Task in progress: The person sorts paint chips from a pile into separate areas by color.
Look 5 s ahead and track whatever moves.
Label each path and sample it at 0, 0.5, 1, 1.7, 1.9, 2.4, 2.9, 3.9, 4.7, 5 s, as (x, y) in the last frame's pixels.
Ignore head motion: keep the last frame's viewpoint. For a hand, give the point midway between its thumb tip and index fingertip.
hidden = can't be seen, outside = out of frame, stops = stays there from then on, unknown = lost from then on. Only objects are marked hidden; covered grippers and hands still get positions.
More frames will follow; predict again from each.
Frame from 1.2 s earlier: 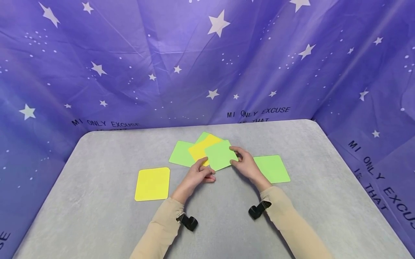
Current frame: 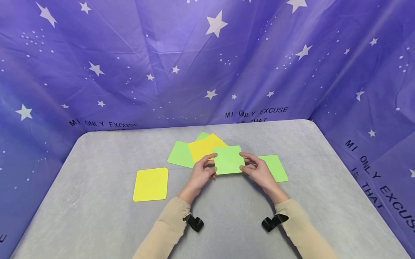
green square paint chip: (229, 160) (239, 160) (249, 162) (255, 162) (258, 162) (266, 164) (272, 167) (271, 169) stops
left hand: (220, 163) (229, 162) (238, 164) (244, 163) (247, 163) (255, 165) (261, 168) (257, 168) (220, 156) (209, 155)
right hand: (244, 161) (255, 162) (265, 165) (271, 165) (274, 165) (282, 166) (289, 169) (284, 165) (257, 155) (245, 152)

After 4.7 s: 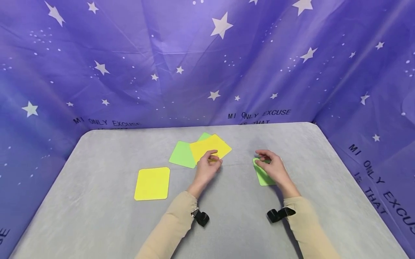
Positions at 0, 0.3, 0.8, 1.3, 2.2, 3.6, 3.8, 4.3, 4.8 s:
yellow square paint chip: (216, 147) (216, 147) (216, 148) (215, 151) (218, 157) (198, 165) (195, 165) (185, 167) (175, 170)
left hand: (223, 157) (211, 155) (207, 156) (206, 156) (208, 160) (188, 167) (184, 167) (174, 169) (164, 172)
right hand: (260, 157) (247, 153) (229, 147) (228, 148) (232, 157) (212, 165) (209, 165) (198, 169) (189, 171)

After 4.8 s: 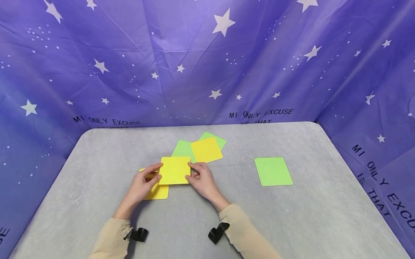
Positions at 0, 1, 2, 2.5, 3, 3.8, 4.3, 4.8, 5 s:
yellow square paint chip: (175, 170) (152, 178) (150, 183) stops
yellow square paint chip: (207, 150) (207, 150) (207, 150) (207, 150) (207, 150) (207, 150) (206, 153) (207, 161) (209, 165)
left hand: (164, 171) (142, 178) (144, 186) (146, 175) (164, 168) (200, 159) (202, 156) (204, 162) (207, 165)
right hand: (189, 171) (165, 181) (166, 184) (187, 179) (212, 169) (223, 156) (219, 154) (219, 156) (219, 159)

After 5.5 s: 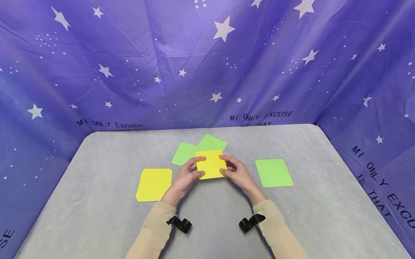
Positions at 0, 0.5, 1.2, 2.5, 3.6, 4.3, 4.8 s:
yellow square paint chip: (211, 165) (206, 167) (188, 167) (168, 176) (156, 183) stops
left hand: (208, 167) (201, 169) (182, 167) (159, 176) (145, 185) (144, 185) (151, 181)
right hand: (223, 165) (216, 167) (200, 168) (181, 177) (168, 185) (167, 186) (173, 185)

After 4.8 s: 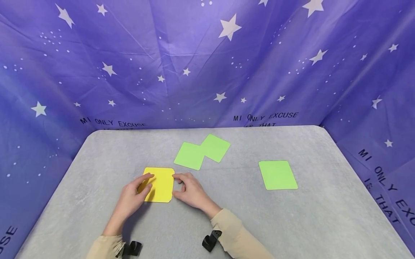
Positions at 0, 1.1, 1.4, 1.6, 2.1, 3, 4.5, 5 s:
green square paint chip: (215, 147) (215, 147) (215, 147) (215, 147) (214, 148) (217, 151) (231, 164) (243, 168)
left hand: (154, 181) (191, 173) (201, 172) (205, 170) (211, 165) (212, 164) (222, 168) (235, 172)
right hand: (175, 186) (205, 166) (216, 160) (223, 156) (227, 148) (228, 151) (244, 167) (258, 172)

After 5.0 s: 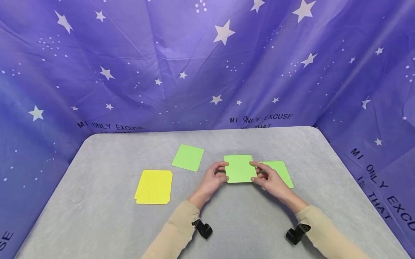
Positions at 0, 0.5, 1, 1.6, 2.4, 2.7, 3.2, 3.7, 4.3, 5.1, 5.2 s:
green square paint chip: (240, 168) (253, 170) (265, 171) (272, 173) stops
left hand: (231, 173) (244, 174) (257, 175) (264, 177) (263, 175) (251, 172) (237, 167) (220, 161) (195, 153) (180, 150) (180, 150)
right hand: (254, 172) (267, 174) (281, 174) (288, 175) (289, 180) (288, 177) (280, 169) (262, 168) (240, 166) (213, 159) (209, 158)

